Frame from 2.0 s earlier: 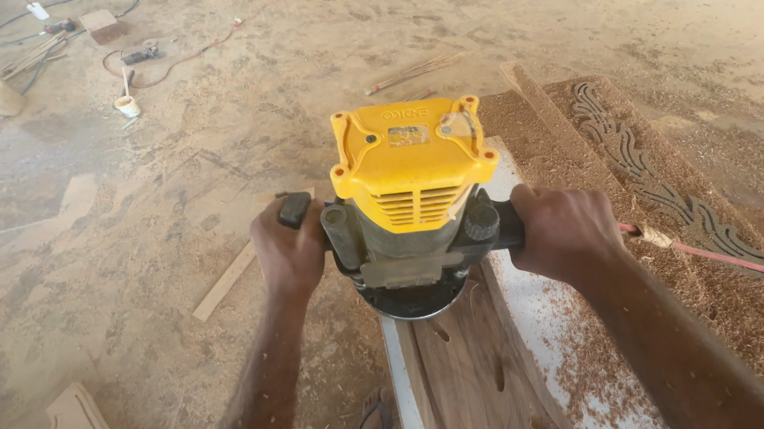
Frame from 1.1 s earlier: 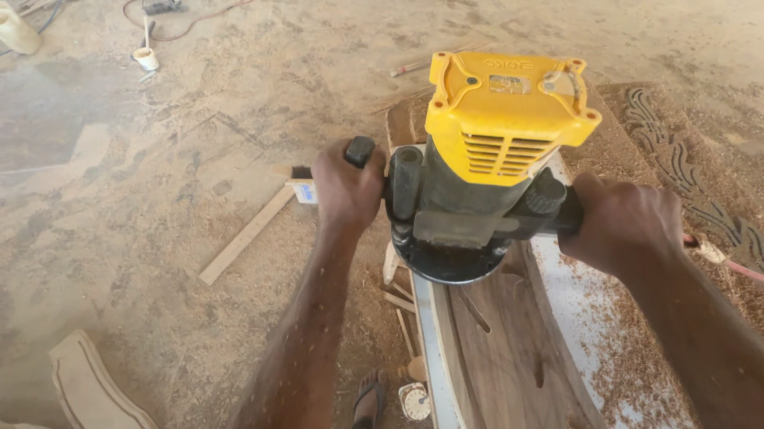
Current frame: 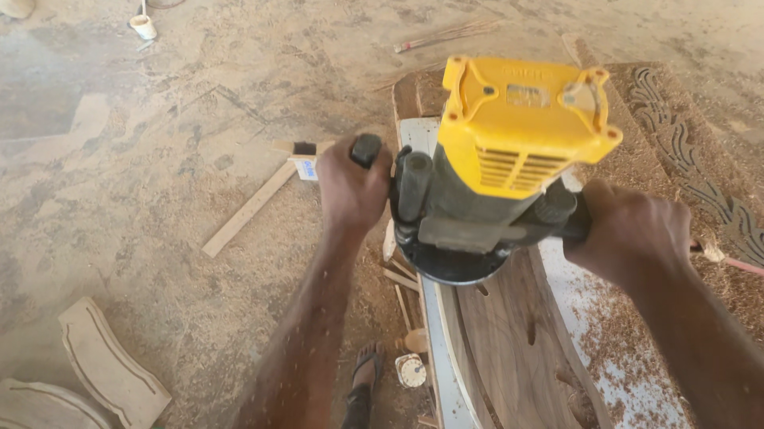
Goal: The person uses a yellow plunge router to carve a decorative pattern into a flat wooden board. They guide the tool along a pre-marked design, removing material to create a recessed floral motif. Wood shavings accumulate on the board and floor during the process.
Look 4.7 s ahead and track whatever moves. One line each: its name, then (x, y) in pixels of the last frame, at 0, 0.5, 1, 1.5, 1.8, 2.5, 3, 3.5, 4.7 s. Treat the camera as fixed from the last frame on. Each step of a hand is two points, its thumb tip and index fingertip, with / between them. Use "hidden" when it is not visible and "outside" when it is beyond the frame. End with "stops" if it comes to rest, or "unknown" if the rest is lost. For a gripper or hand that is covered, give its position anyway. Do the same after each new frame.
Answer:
yellow plunge router: (492, 173) (488, 128) (488, 161) (503, 199) (519, 220) (540, 237) (570, 250) (590, 235) (562, 224)
left hand: (382, 150)/(377, 166) (381, 108)/(378, 126) (374, 138)/(370, 150) (377, 163)/(370, 171) (384, 179)/(379, 190) (406, 200)/(398, 200) (424, 213)/(417, 203) (443, 196)/(418, 189) (413, 217)/(409, 228)
right hand: (578, 238)/(594, 226) (557, 195)/(575, 178) (568, 221)/(584, 207) (583, 259)/(601, 248) (595, 276)/(608, 255) (614, 294)/(631, 279) (651, 309)/(669, 303) (645, 305)/(648, 280) (627, 285)/(638, 256)

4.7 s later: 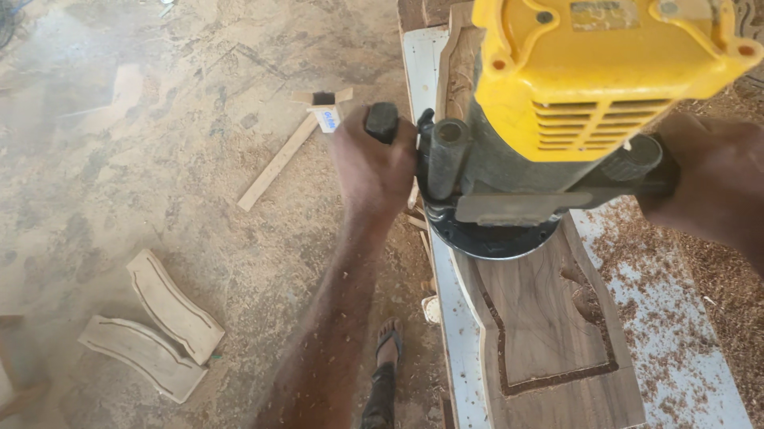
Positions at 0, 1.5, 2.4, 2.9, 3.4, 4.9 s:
yellow plunge router: (561, 119) (425, 118) (435, 85) (437, 75) (432, 94) (424, 62)
left hand: (400, 123)/(396, 135) (359, 96)/(344, 103) (368, 66)/(353, 78) (368, 62)/(360, 79) (361, 72)/(348, 91) (358, 54)/(353, 68)
right hand: (639, 187)/(653, 154) (579, 170)/(585, 135) (576, 146)/(586, 111) (577, 141)/(587, 108) (578, 153)/(583, 119) (571, 130)/(583, 97)

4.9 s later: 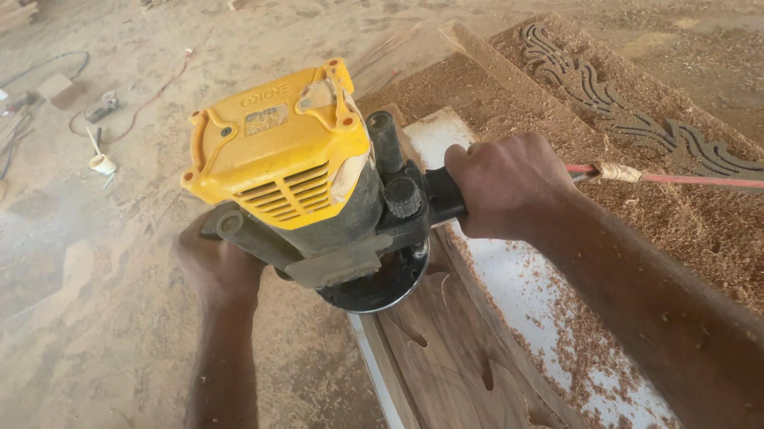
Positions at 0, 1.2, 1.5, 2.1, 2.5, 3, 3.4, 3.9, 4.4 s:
yellow plunge router: (316, 193) (328, 183) (334, 178) (358, 172) (395, 161) (421, 152) (440, 152) (450, 145) (450, 145)
left hand: (251, 206)/(255, 215) (254, 200)/(260, 211) (256, 194)/(264, 204) (273, 179)/(280, 195) (298, 166)/(303, 178) (322, 154)/(321, 165) (333, 145)/(333, 161) (330, 148)/(327, 163) (324, 157)/(324, 176)
right hand: (478, 210)/(477, 177) (476, 202)/(473, 170) (478, 199)/(476, 168) (493, 193)/(494, 165) (518, 186)/(518, 164) (535, 180)/(541, 164) (546, 181)/(554, 160) (560, 191)/(574, 162) (558, 185)/(569, 157)

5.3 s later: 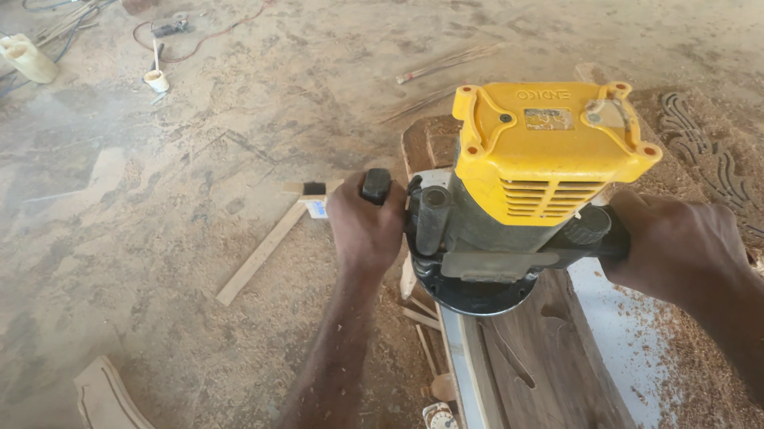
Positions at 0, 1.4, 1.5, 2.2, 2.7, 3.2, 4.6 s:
yellow plunge router: (519, 200) (528, 195) (529, 194) (535, 192) (542, 192) (532, 182) (532, 190)
left hand: (392, 185)/(389, 202) (410, 171)/(403, 187) (411, 170)/(405, 186) (421, 165)/(412, 180) stops
right hand: (613, 250)/(619, 218) (620, 249)/(637, 235) (621, 250)/(638, 235) (627, 267)/(647, 250) (634, 270)/(656, 250) (630, 248)/(639, 222) (624, 243)/(643, 233)

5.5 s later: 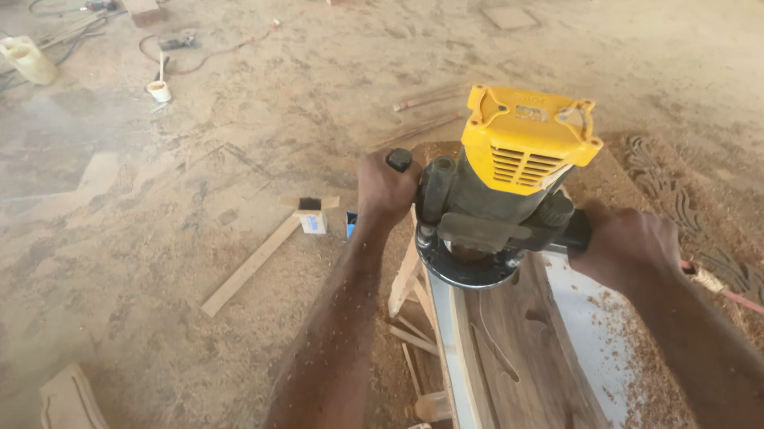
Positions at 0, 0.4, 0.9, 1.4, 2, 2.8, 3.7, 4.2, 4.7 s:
yellow plunge router: (501, 188) (495, 192) (502, 209) (531, 214) (517, 218) (513, 209) (527, 222) (526, 190) (534, 175)
left hand: (415, 160)/(409, 171) (409, 167)/(401, 180) (406, 181)/(404, 194) (433, 179)/(425, 186) (417, 184)/(409, 193) (406, 185)/(399, 197) (409, 196)/(406, 208) (415, 174)/(410, 187) (419, 163)/(413, 172)
right hand: (576, 246)/(585, 228) (574, 249)/(583, 230) (583, 260)/(593, 253) (605, 276)/(618, 268) (595, 281)/(608, 266) (590, 268)/(608, 258) (597, 280)/(615, 271) (601, 263)/(619, 254) (605, 253)/(624, 238)

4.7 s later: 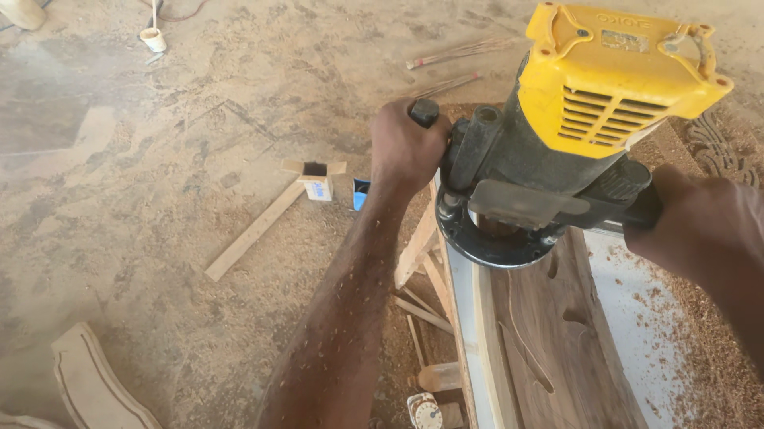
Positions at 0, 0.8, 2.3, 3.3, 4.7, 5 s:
yellow plunge router: (567, 137) (550, 147) (523, 161) (533, 178) (569, 254) (575, 264)
left hand: (439, 119)/(432, 130) (439, 120)/(430, 136) (419, 130)/(413, 140) (411, 149)/(403, 156) (430, 210)/(420, 210) (437, 224)/(427, 218)
right hand: (634, 226)/(657, 211) (623, 230)/(638, 212) (608, 240)/(618, 221) (610, 244)/(631, 230) (650, 322)/(671, 302) (655, 336)/(678, 317)

